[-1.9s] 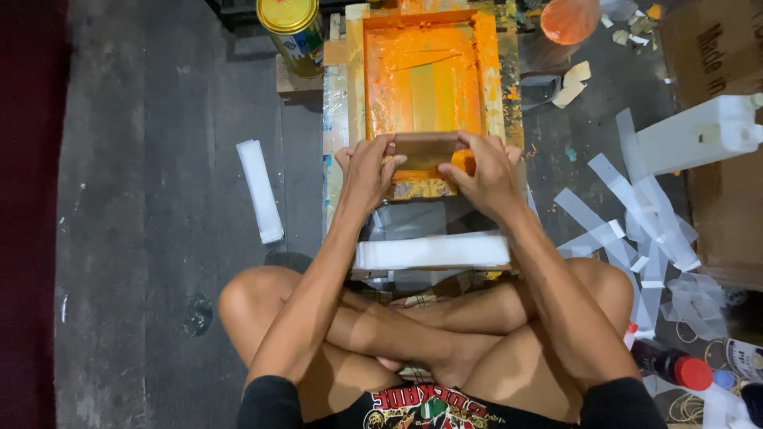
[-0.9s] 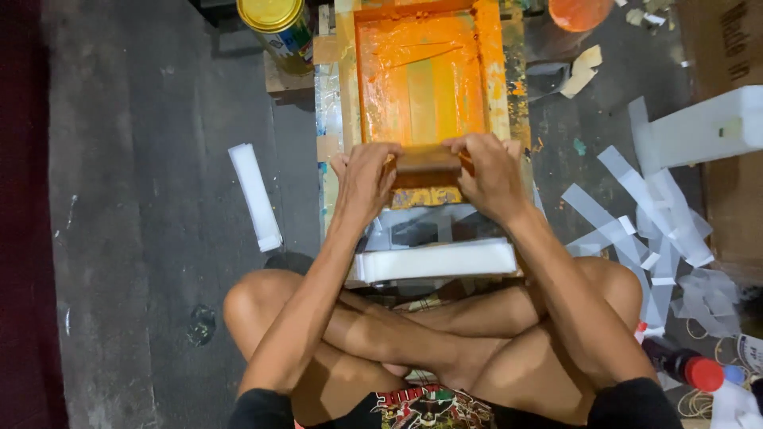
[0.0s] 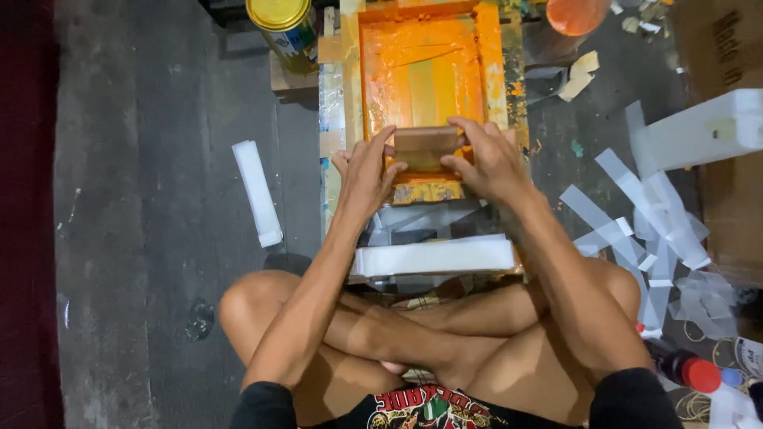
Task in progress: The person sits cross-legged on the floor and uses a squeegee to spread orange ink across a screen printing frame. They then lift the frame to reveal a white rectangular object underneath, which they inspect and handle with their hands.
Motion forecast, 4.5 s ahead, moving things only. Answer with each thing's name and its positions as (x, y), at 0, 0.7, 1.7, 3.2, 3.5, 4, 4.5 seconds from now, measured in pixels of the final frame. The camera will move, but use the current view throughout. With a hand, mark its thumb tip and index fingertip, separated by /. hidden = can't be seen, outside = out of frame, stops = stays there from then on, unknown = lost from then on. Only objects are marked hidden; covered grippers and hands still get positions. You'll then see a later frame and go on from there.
wooden squeegee: (426, 144) (416, 35) (432, 192) (435, 230) (439, 227) (415, 60) (416, 54)
left hand: (405, 164)/(393, 130) (378, 102)/(394, 81) (406, 182)/(399, 153) (401, 191)/(401, 180) (405, 189)/(400, 175) (394, 107)/(394, 99) (381, 108)/(398, 96)
right hand: (443, 161)/(451, 121) (448, 80)/(446, 78) (449, 176)/(455, 140) (452, 188)/(447, 174) (452, 186)/(448, 169) (442, 102)/(447, 74) (455, 106)/(445, 91)

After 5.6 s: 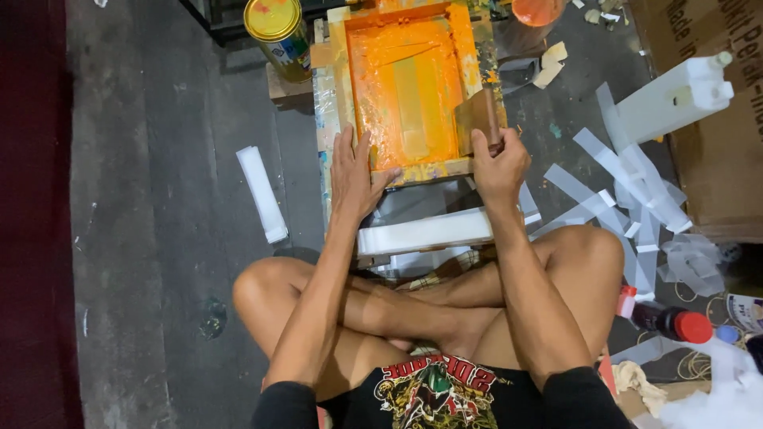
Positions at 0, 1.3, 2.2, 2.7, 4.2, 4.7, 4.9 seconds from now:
orange-inked screen printing frame: (409, 93) (406, 65) (408, 51) (406, 88) (404, 102) stops
translucent white strip: hidden (414, 163) (390, 157) (461, 217) (245, 181) (255, 188) (255, 188)
left hand: (400, 171)/(368, 133) (344, 150)/(294, 112) (330, 119)/(285, 77) (356, 180)/(317, 136) (235, 189)/(242, 188) (251, 204)/(248, 199) (251, 202)/(250, 197)
right hand: (477, 133)/(486, 142) (423, 209)/(424, 206) (428, 191)/(426, 189) (533, 172)/(523, 169) (250, 200)/(253, 197) (267, 202)/(267, 199) (265, 201)/(265, 191)

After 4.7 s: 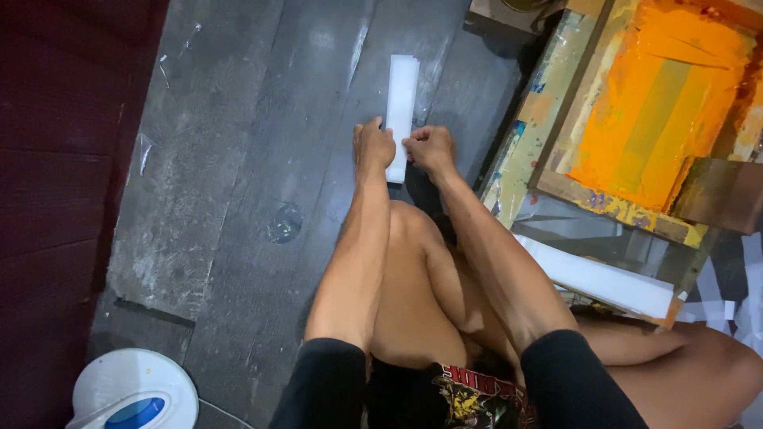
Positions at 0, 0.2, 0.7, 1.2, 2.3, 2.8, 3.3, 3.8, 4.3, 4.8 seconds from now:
translucent white strip: hidden hidden hidden hidden (599, 285) (642, 302) (705, 322) (697, 310) (685, 320) (651, 308)
left hand: (386, 131)/(380, 121) (389, 131)/(385, 121) (391, 131)/(386, 120) (387, 125)/(378, 112) (575, 276)/(584, 266) (611, 278)/(611, 277) (698, 322)/(695, 330) (629, 278)/(627, 271) (601, 287)/(614, 280) (581, 277)/(592, 273)
right hand: (409, 141)/(410, 138) (409, 139)/(412, 127) (408, 139)/(413, 120) (417, 131)/(420, 118) (617, 298)/(637, 283) (695, 323)/(703, 316) (713, 334)/(721, 327) outside (679, 299)/(657, 280) (732, 328)/(726, 317)

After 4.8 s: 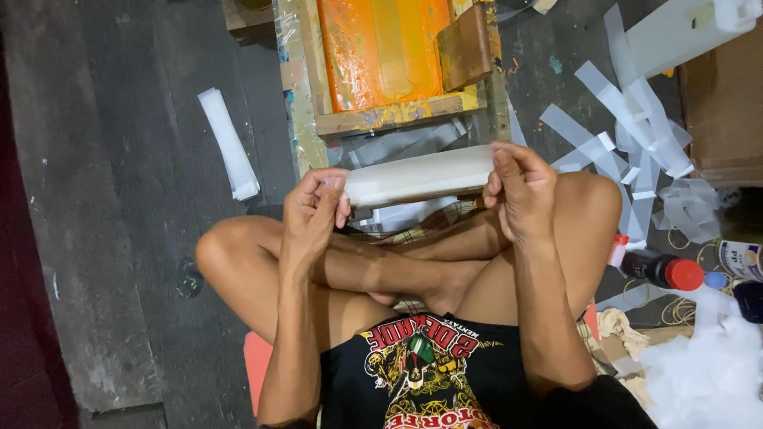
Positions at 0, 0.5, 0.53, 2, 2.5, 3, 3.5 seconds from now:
orange-inked screen printing frame: (389, 50) (389, 50) (389, 50) (389, 50) (389, 50) (389, 50) (385, 26)
translucent white strip: (420, 174) (412, 170) (412, 169) (430, 199) (442, 170) (456, 170) (441, 194)
left hand: (337, 181)/(348, 173) (308, 185)/(336, 161) (318, 178)/(341, 155) (366, 214)/(380, 210) (373, 199)/(386, 192) (338, 147)/(315, 117) (318, 121)/(302, 96)
right hand: (499, 152)/(495, 146) (498, 165)/(514, 140) (492, 168)/(505, 145) (449, 180)/(434, 181) (475, 159)/(474, 162) (453, 158)/(453, 147) (428, 173)/(425, 180)

